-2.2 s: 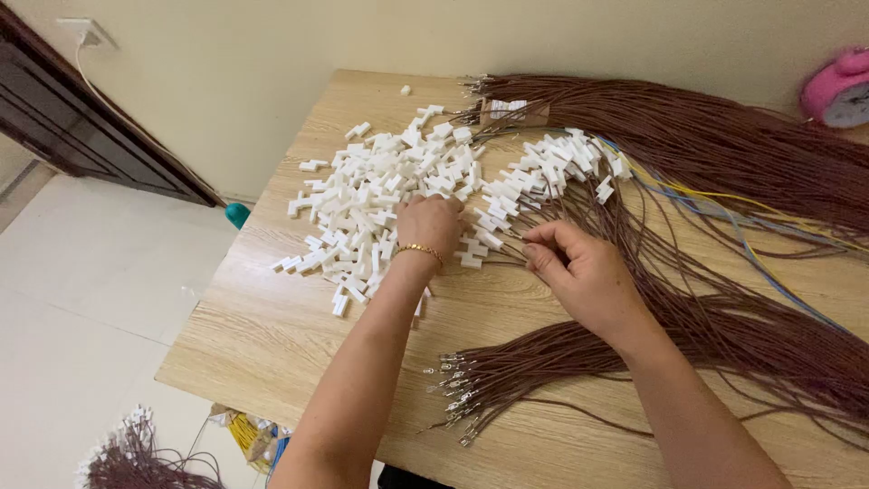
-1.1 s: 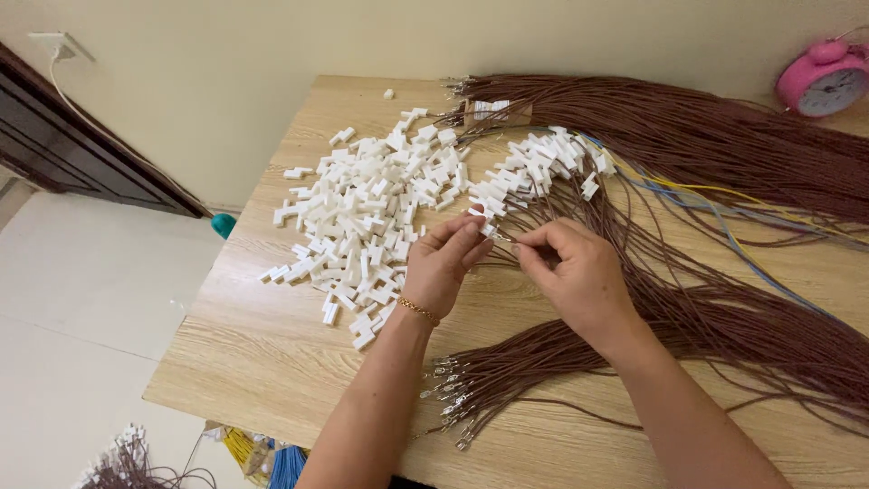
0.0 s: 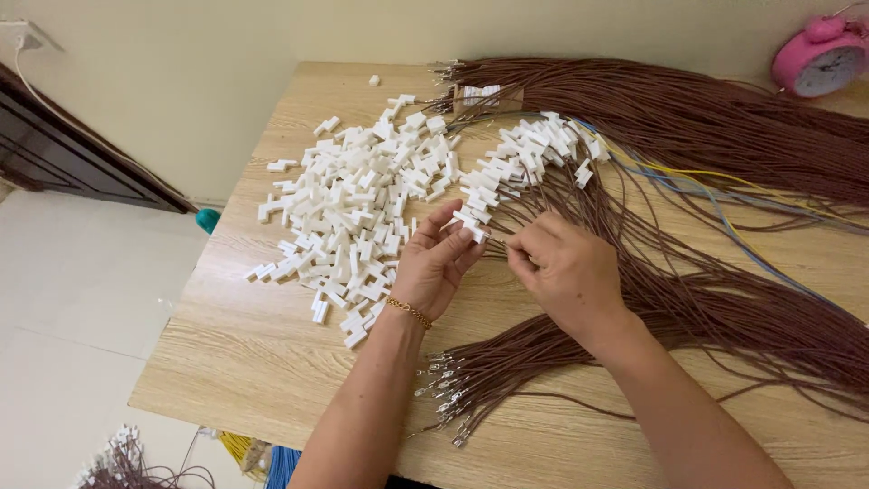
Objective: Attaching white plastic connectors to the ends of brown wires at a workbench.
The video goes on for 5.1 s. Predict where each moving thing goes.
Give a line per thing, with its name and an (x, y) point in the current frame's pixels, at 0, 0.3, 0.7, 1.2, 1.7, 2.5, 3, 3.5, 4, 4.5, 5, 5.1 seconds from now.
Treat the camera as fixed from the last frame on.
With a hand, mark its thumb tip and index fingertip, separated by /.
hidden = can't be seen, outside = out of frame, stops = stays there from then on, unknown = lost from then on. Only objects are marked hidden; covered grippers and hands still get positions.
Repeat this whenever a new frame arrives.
white plastic connector: (471, 225) (474, 226) (485, 235) (487, 235) (497, 209) hidden hidden hidden hidden hidden hidden hidden
brown wire with metal terminal: (508, 246) (509, 247) (512, 248) (514, 247) (527, 227) hidden hidden hidden hidden hidden hidden hidden
white plastic connector: hidden hidden hidden hidden hidden hidden hidden (458, 232) (474, 243) (465, 237) (468, 247) (472, 249)
left hand: (463, 232)/(458, 205) (464, 233)/(460, 206) (478, 241)/(469, 212) (477, 237)/(468, 209) (452, 212)/(450, 182) (424, 239)/(411, 228) (426, 241)/(422, 224) (466, 244)/(453, 226) (468, 247)/(473, 233) (457, 244)/(469, 232) (457, 238)/(470, 234) (462, 239)/(475, 235)
right hand: (512, 251)/(518, 248) (512, 252)/(520, 250) (510, 252)/(518, 249) (504, 252)/(513, 244) (523, 223)/(528, 223) (489, 332)/(495, 331) (493, 342)/(497, 335) (496, 264)/(495, 255) (502, 248)/(502, 240) (509, 244)/(510, 240) (506, 251)/(515, 250) (506, 253)/(513, 254)

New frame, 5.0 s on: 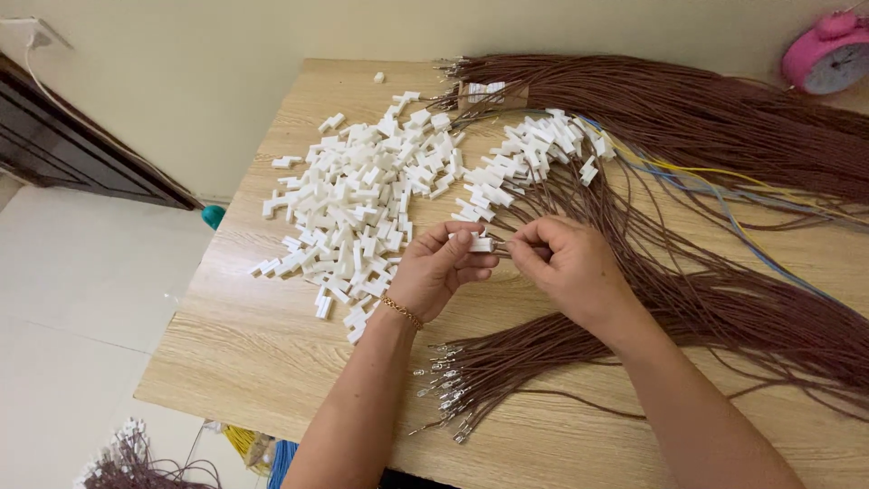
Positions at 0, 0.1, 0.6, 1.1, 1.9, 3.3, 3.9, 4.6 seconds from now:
white plastic connector: (474, 243) (478, 245) (484, 243) (558, 177) (555, 193) stops
brown wire with metal terminal: (512, 243) (513, 244) (511, 247) (572, 206) hidden hidden hidden hidden
left hand: (462, 234)/(476, 230) (467, 235)/(481, 232) (478, 233)/(488, 230) (424, 219)/(414, 205) (430, 238)/(425, 231) (456, 234)/(465, 219) (459, 236)/(469, 217) (477, 239)/(485, 220)
right hand: (513, 247)/(522, 246) (513, 249)/(520, 251) (507, 245)/(516, 248) (569, 206)/(580, 186) (489, 341)/(494, 335) (513, 247)/(515, 240) (511, 251)/(520, 245) (504, 248)/(515, 245)

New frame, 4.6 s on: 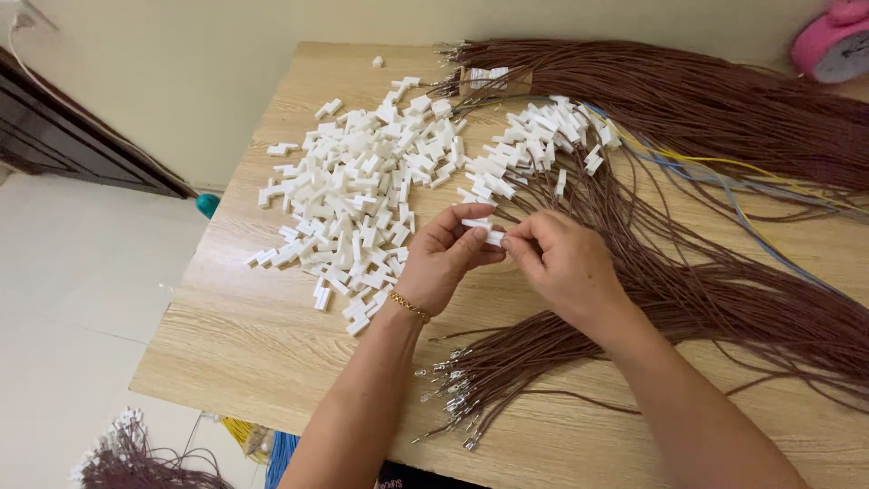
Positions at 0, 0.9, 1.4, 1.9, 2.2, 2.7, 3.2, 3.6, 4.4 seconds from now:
white plastic connector: (485, 231) (557, 185) stops
brown wire with metal terminal: hidden (467, 333) (512, 238) (517, 234) (519, 233) (519, 243) (510, 248) (510, 248) (502, 248)
left hand: (479, 234)/(488, 214) (413, 257)/(409, 248) (476, 245)/(473, 237) (464, 240)/(467, 227) (456, 234)/(466, 219) (461, 235)/(473, 212) (471, 242)/(476, 232) (471, 241)/(475, 230) (481, 238)/(481, 228)
right hand: (507, 243)/(518, 240) (468, 333)/(477, 326) (517, 243)/(517, 239) (521, 240)/(524, 241) (523, 241)/(526, 238) (516, 251)/(524, 247) (509, 252)/(515, 247) (508, 251)/(511, 249) (502, 250)/(509, 247)

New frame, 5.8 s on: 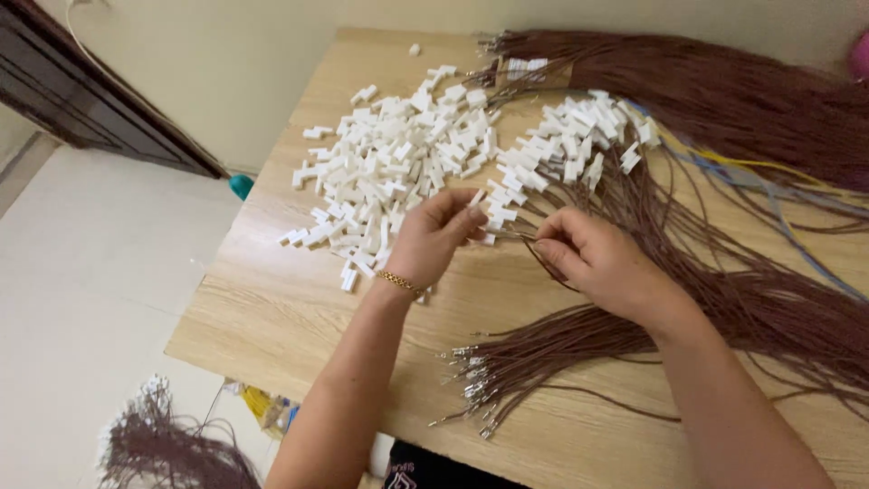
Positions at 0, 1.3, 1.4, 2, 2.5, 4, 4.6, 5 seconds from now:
white plastic connector: (477, 200) (493, 217) (493, 217) (491, 229) (494, 232) hidden hidden hidden
brown wire with metal terminal: hidden hidden hidden hidden hidden (500, 315) (532, 245) (548, 225)
left hand: (477, 211)/(479, 199) (486, 216)/(490, 202) (487, 218)/(491, 197) (479, 208)/(484, 223) (492, 214)/(486, 226) (450, 207)/(444, 213) (465, 239)/(461, 221) (462, 199)/(465, 193)
right hand: (535, 251)/(540, 251) (538, 244)/(543, 240) (538, 245)/(544, 240) (535, 251)/(545, 248) (540, 255)/(552, 253) (504, 315)/(511, 312) (532, 256)/(534, 250) (546, 237)/(546, 230)

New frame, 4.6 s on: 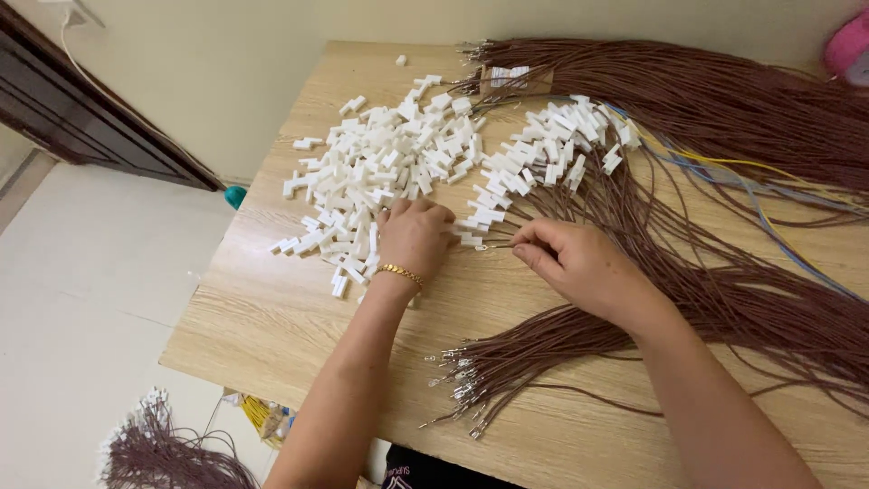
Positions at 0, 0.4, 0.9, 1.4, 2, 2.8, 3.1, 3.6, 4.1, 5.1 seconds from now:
white plastic connector: hidden hidden (487, 215) (482, 214) (484, 214) (490, 215) (498, 221) (518, 210) hidden hidden
brown wire with metal terminal: (516, 244) (531, 224) (538, 220) (528, 229) (527, 232) (528, 231) (525, 234) (542, 222) hidden hidden
small bunch of brown wires: hidden hidden hidden hidden hidden hidden hidden hidden (493, 347) (542, 273)
left hand: (453, 241)/(449, 223) (448, 201)/(451, 195) (481, 229)/(492, 214) (472, 214)/(478, 213) (472, 217)/(478, 214) (480, 216)/(484, 215) (490, 222)/(490, 215) (496, 217)/(498, 205) (406, 286)/(395, 265) (452, 253)/(437, 224)
right hand: (516, 255)/(519, 249) (529, 236)/(530, 230) (540, 227)/(544, 219) (530, 236)/(534, 233) (527, 239)/(538, 237) (528, 237)/(539, 232) (523, 239)/(533, 234) (540, 226)/(545, 221) (485, 380)/(476, 338) (527, 248)/(526, 253)

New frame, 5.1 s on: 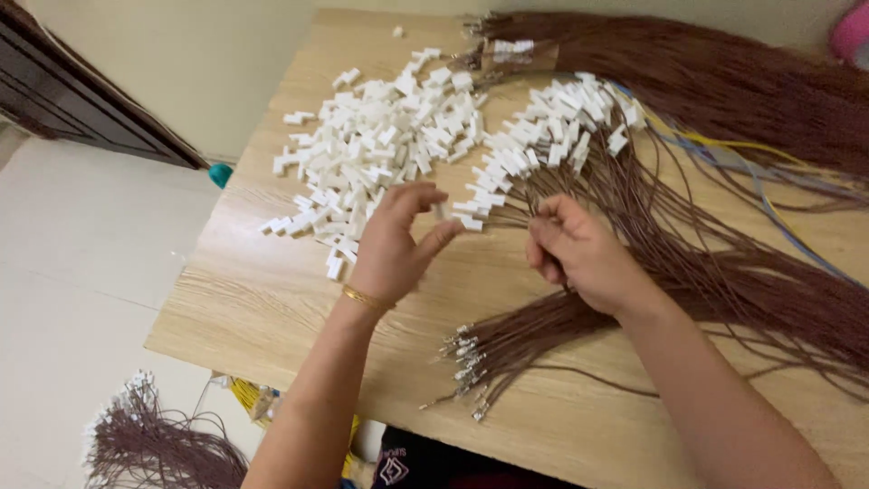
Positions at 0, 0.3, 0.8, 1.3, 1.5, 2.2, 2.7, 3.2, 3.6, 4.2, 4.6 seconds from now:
white plastic connector: (443, 211) (472, 183) (479, 194) (463, 191) (477, 198) (484, 202) (491, 207) (497, 212) (500, 214) (506, 220) (508, 217)
small bunch of brown wires: (549, 251) (574, 243) (542, 218) (526, 220) (539, 211) (542, 214) (546, 214) (542, 217) stops
left hand: (458, 230)/(443, 200) (466, 192)/(467, 173) (467, 199)/(477, 182) (448, 189)/(460, 173) (457, 191)/(475, 180) (465, 197)/(474, 175) (471, 202)/(489, 188) (479, 204)/(496, 190) (486, 207)/(498, 191) (496, 215)/(508, 197) (495, 209)/(505, 195)
right hand: (534, 226)/(532, 231) (578, 205)/(575, 201) (530, 226)/(528, 228) (518, 240)/(514, 236) (541, 214)/(538, 212) (527, 220)/(534, 224) (532, 220)/(539, 214) (529, 227)/(535, 223) stops

